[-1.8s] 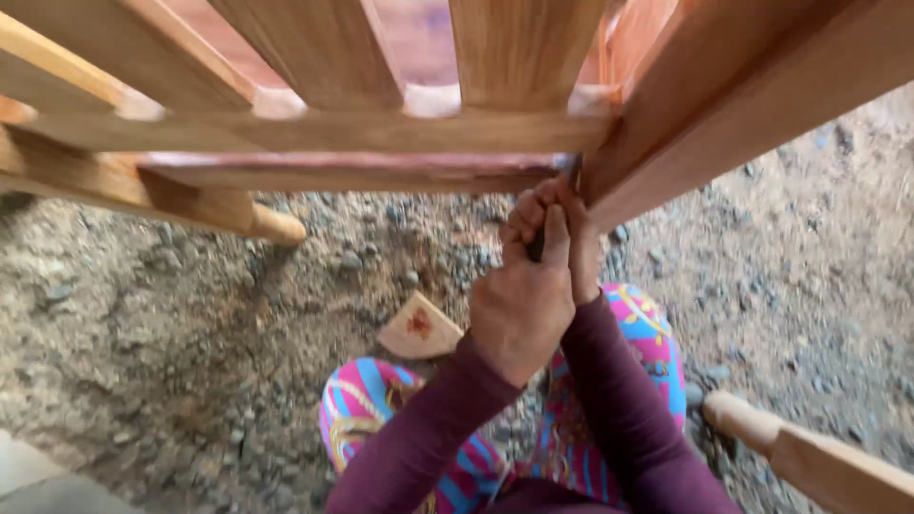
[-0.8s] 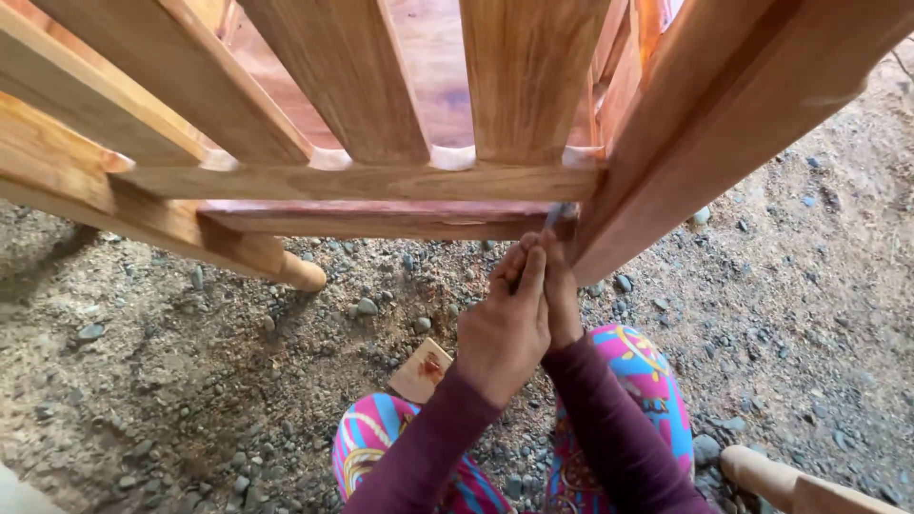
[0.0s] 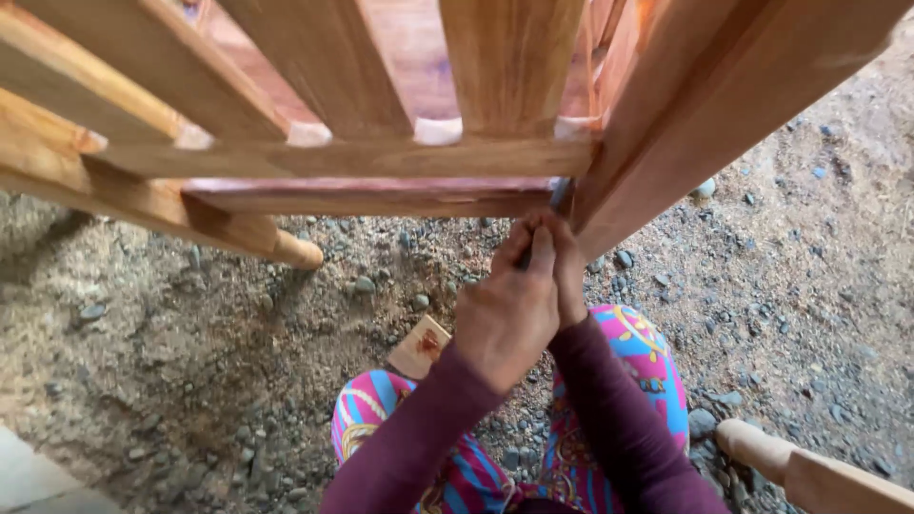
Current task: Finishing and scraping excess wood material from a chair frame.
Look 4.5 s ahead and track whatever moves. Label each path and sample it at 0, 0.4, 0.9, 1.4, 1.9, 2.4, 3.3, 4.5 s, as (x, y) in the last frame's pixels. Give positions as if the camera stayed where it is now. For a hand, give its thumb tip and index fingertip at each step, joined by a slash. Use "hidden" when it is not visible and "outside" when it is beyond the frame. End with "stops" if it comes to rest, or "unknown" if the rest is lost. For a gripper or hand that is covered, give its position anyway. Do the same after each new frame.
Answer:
metal chisel with dark blue handle: (533, 246) (532, 240) (535, 272) (528, 245) (524, 257) (518, 250) (517, 229) (505, 248)
left hand: (551, 288)/(542, 232) (548, 273)/(533, 227) (554, 298)/(543, 240) (547, 288)/(536, 239) (545, 284)/(534, 236) (535, 284)/(527, 231) (531, 268)/(525, 217) (514, 274)/(513, 232)
right hand: (544, 218)/(537, 234) (541, 245)/(534, 264) (542, 241)/(536, 262) (543, 239)/(535, 255) (537, 220)/(532, 241) (534, 235)/(523, 255) (540, 201)/(532, 221) (525, 210)/(514, 236)

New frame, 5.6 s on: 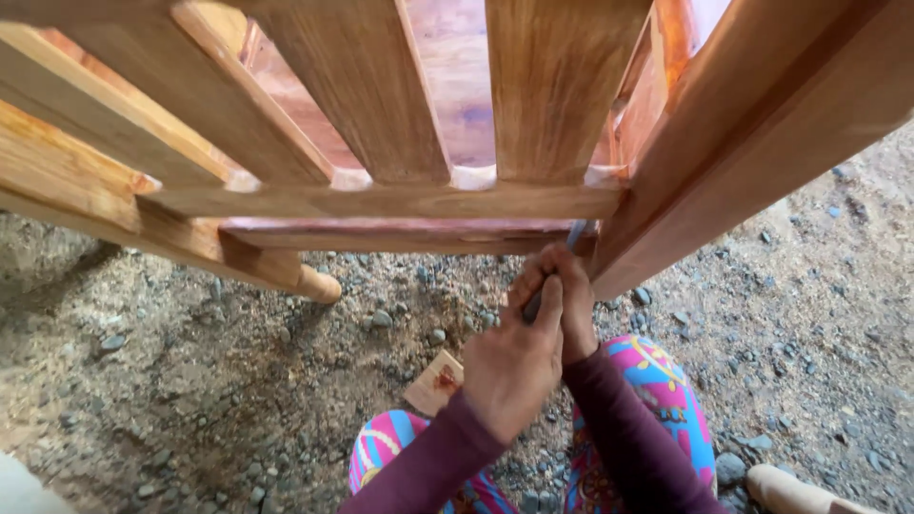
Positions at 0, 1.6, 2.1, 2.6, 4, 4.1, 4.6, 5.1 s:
metal chisel with dark blue handle: (540, 293) hidden hidden (413, 388) (376, 454) (374, 452) (383, 450) (367, 419)
right hand: (556, 241)/(550, 267) (513, 359)/(521, 338) (496, 309)/(533, 253) (536, 275)/(595, 221) (444, 401)/(448, 371) (435, 359)/(434, 330) (382, 292)/(361, 255) (344, 260)/(317, 202)

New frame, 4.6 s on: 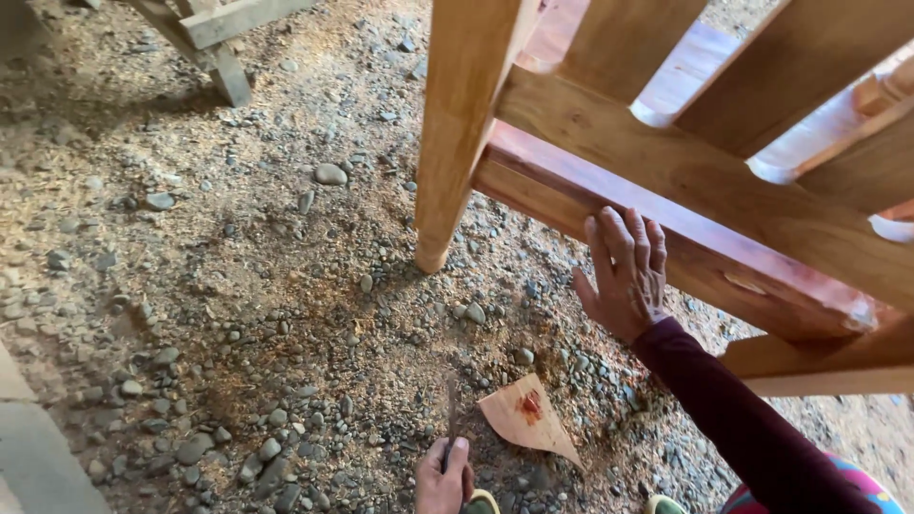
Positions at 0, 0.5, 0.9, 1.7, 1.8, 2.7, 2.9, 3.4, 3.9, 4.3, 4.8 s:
metal chisel with dark blue handle: (450, 445) (468, 404) (472, 303) (497, 223) (495, 222) (505, 226) stops
left hand: (461, 440)/(465, 449) (475, 392)/(475, 381) (487, 293)/(479, 269) (504, 221)/(497, 196) (506, 221)/(496, 197) (520, 241)/(501, 217) (516, 236)/(496, 214) (518, 236)/(495, 213) (513, 239)/(491, 214) (515, 238)/(494, 213) (524, 241)/(498, 217)
right hand: (575, 270)/(592, 219) (546, 219)/(549, 146) (530, 191)/(544, 132) (503, 182)/(519, 112) (504, 180)/(522, 113) (502, 177)/(518, 116) (500, 177)/(518, 118) (511, 174)/(526, 119) (511, 178)/(527, 123) (514, 177)/(529, 127) (499, 184)/(512, 115)

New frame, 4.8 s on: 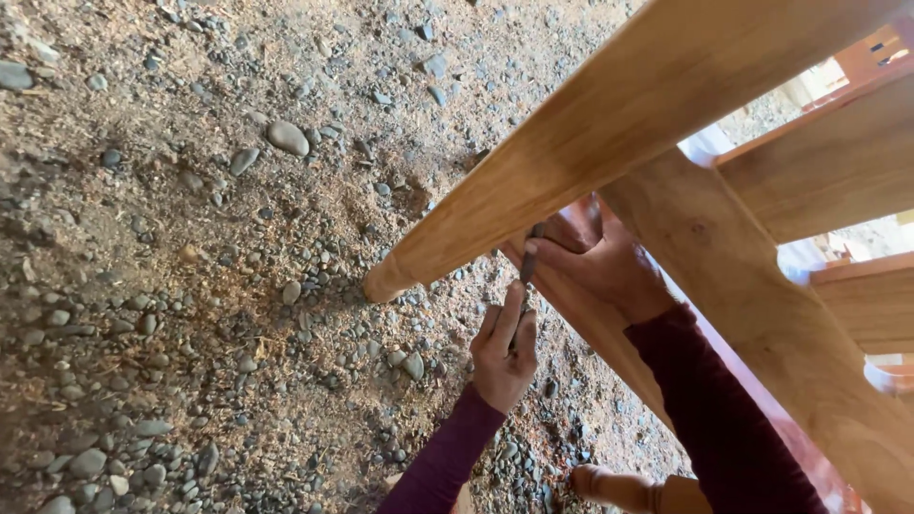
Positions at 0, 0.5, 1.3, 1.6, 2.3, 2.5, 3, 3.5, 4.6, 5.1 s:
metal chisel with dark blue handle: (520, 293) (518, 289) (577, 293) (603, 303) (590, 311) (581, 305) (586, 308) (592, 311) (402, 482) hidden
left hand: (529, 317)/(516, 283) (524, 314)/(508, 280) (531, 323)/(523, 287) (550, 327)/(532, 288) (564, 331)/(531, 284) (563, 320)/(524, 274) (576, 318)/(533, 272) (586, 319)/(539, 271) (409, 475)/(375, 422) unknown
right hand: (534, 248)/(573, 173) (528, 244)/(573, 167) (553, 257)/(579, 183) (545, 255)/(575, 188) (531, 257)/(568, 169) (529, 263)/(567, 170) (531, 262)/(570, 171) (539, 254)/(576, 174) (556, 290)/(606, 210) (685, 390)/(763, 346)

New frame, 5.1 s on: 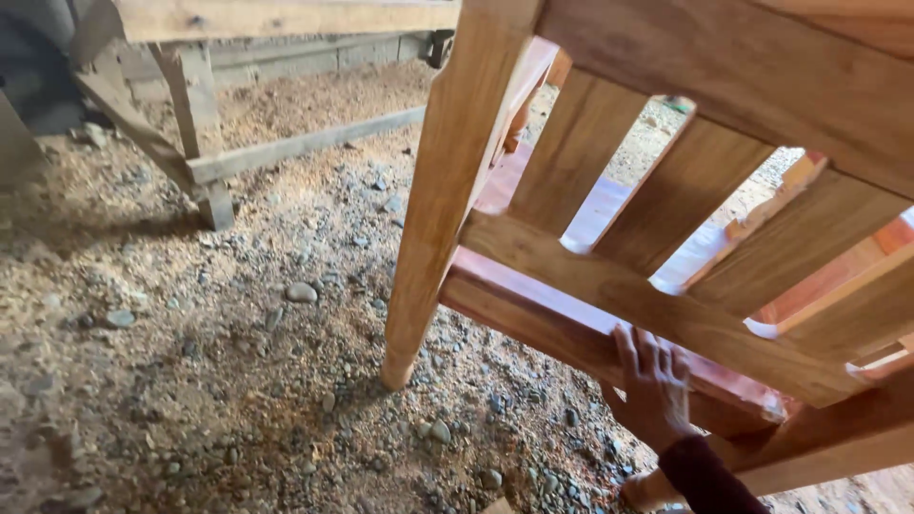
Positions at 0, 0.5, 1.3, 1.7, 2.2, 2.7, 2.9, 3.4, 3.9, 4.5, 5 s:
metal chisel with dark blue handle: hidden hidden outside outside outside outside outside outside outside outside (756, 488)
wedge-shaped wood scrap with red stain: (498, 507) (498, 507) outside outside outside outside outside outside (445, 468) (474, 455) (507, 417)
right hand: (600, 379)/(620, 325) (609, 434)/(639, 378) outside outside outside outside outside outside (449, 507)/(443, 481) (481, 498)/(473, 452) (562, 464)/(515, 397)

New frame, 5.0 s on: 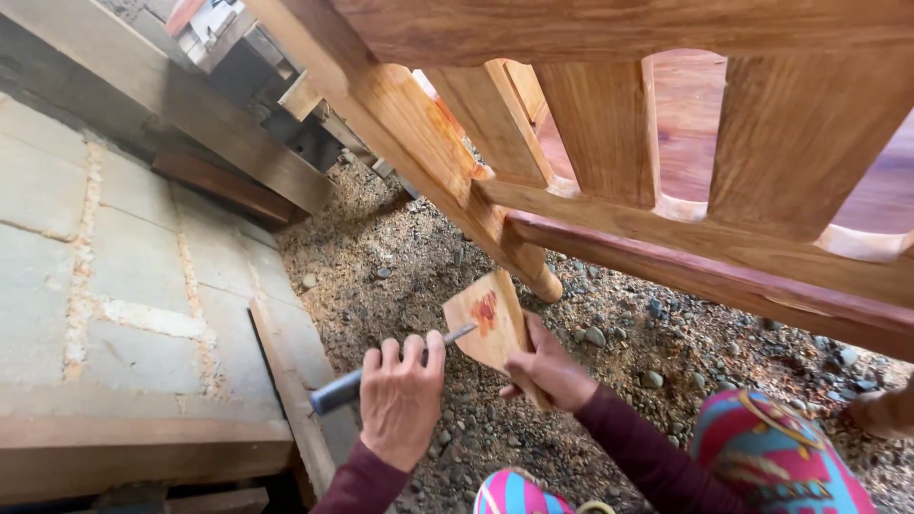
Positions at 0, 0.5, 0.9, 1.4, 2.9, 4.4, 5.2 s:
metal chisel with dark blue handle: (393, 368) (403, 306) (444, 220) (450, 199) (436, 195) (505, 218) (501, 407)
wedge-shaped wood scrap with red stain: (488, 323) (529, 287) (537, 286) (540, 291) (539, 297) (554, 322) (576, 388)
left hand: (427, 357)/(428, 330) (424, 294)/(433, 249) (460, 221)/(435, 189) (482, 209)/(447, 172) (480, 208)/(453, 174) (499, 173)/(490, 154) (488, 350)/(502, 342)
right hand: (510, 360)/(507, 309) (548, 324)/(544, 275) (559, 327)/(550, 282) (563, 329)/(549, 289) (556, 335)/(545, 296) (557, 350)/(543, 318) (594, 409)/(582, 391)

